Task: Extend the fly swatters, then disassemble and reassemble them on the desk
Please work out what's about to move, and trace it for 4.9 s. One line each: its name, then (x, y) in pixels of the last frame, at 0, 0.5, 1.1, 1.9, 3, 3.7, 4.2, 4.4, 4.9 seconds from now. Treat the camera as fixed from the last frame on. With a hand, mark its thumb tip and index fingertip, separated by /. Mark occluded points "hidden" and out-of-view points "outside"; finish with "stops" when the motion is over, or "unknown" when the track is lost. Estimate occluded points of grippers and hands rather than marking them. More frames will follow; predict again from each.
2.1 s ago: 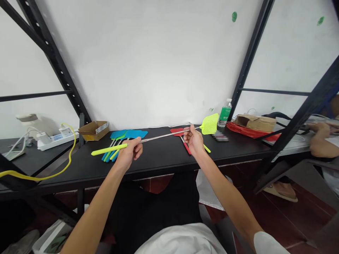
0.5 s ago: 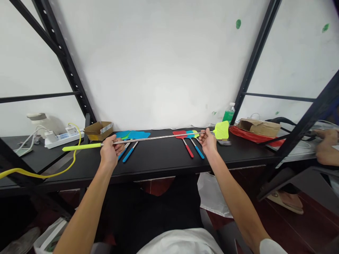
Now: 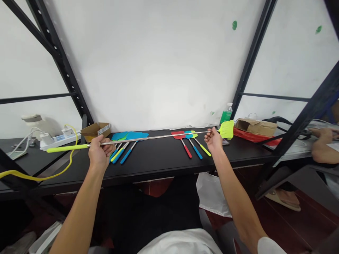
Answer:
neon yellow telescopic fly swatter: (148, 138) (142, 136) (145, 140) (148, 141) (156, 138) (142, 137) (147, 141) (148, 141) (154, 145)
left hand: (105, 135)/(102, 149) (95, 136)/(95, 144) (88, 138)/(91, 144) (78, 140)/(83, 145) unknown
right hand: (213, 125)/(209, 130) (201, 128)/(199, 129) (219, 129)/(212, 133) (227, 128)/(215, 132) (217, 127)/(207, 130) (209, 127)/(207, 127) (206, 134)/(205, 132) (197, 137)/(195, 135) (180, 142)/(178, 141)

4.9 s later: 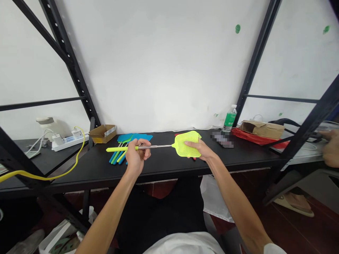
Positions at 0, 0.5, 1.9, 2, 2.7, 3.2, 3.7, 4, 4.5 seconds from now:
neon yellow telescopic fly swatter: (159, 146) (164, 144) (184, 142) (183, 142) (176, 144) (174, 144) (181, 144) stops
left hand: (138, 138)/(148, 146) (141, 138)/(148, 140) (142, 151)/(141, 149) (140, 153)/(138, 150) (142, 155)/(140, 153) stops
right hand: (185, 143)/(182, 143) (186, 140)/(183, 140) (184, 150)/(183, 143) (183, 152)/(182, 144) (181, 152)/(184, 150) (182, 151)/(183, 150) (183, 150)/(184, 147) (188, 148)/(187, 146) (189, 149)/(185, 147)

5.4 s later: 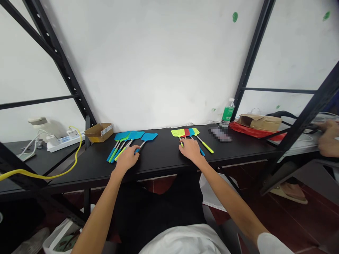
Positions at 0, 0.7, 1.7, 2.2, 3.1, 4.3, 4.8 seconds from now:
blue telescopic fly swatter: (143, 144) (178, 137) (173, 143) (178, 139) (174, 139) (161, 142) (159, 141)
left hand: (137, 153)/(140, 148) (161, 151)/(168, 144) (164, 152)/(162, 160) (157, 152)/(154, 159) (153, 152)/(153, 152) (143, 153)/(142, 155) (127, 152)/(124, 156)
right hand: (182, 145)/(181, 142) (182, 131)/(176, 134) (174, 138)/(174, 140) (192, 127)/(192, 130) (189, 126)/(183, 134) (192, 125)/(187, 131) (207, 121)/(203, 128)

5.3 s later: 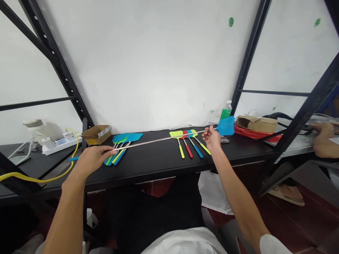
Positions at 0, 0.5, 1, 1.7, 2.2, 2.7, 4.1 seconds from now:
blue telescopic fly swatter: (158, 140) (153, 135) (147, 135) (142, 137) (142, 139) (143, 138) (148, 136)
right hand: (211, 123)/(206, 129) (210, 122)/(205, 127) (206, 123)/(202, 127) (216, 123)/(208, 127) (217, 126)/(212, 127) (220, 127)/(213, 135) (218, 125)/(211, 130)

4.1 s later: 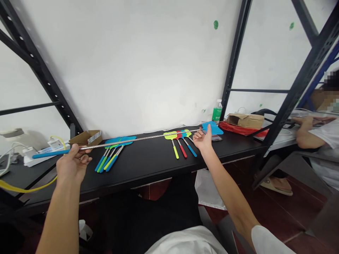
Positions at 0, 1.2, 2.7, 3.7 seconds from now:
blue telescopic fly swatter: (140, 139) (144, 145) (150, 152) (155, 144)
left hand: (80, 145)/(84, 148) (55, 154)/(64, 154) (57, 158)/(49, 158) (84, 149)/(78, 152)
right hand: (209, 124)/(203, 130) (230, 123)/(224, 124) (230, 136)/(224, 134) (217, 130)/(212, 130)

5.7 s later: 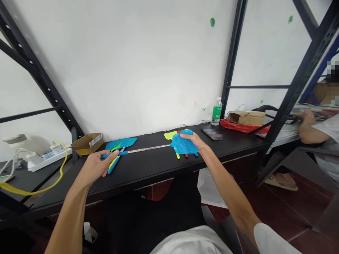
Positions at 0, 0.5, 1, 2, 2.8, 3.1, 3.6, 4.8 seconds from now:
blue telescopic fly swatter: (154, 147) (155, 146) (155, 148) (152, 145) (164, 143) (163, 142) (164, 144) (169, 144)
right hand: (181, 135)/(181, 136) (182, 133)/(180, 135) (178, 137)/(175, 139) (195, 125)/(191, 124) (194, 125)/(188, 126) (192, 125)/(185, 128) (191, 126)/(184, 128) (186, 128)/(181, 132)

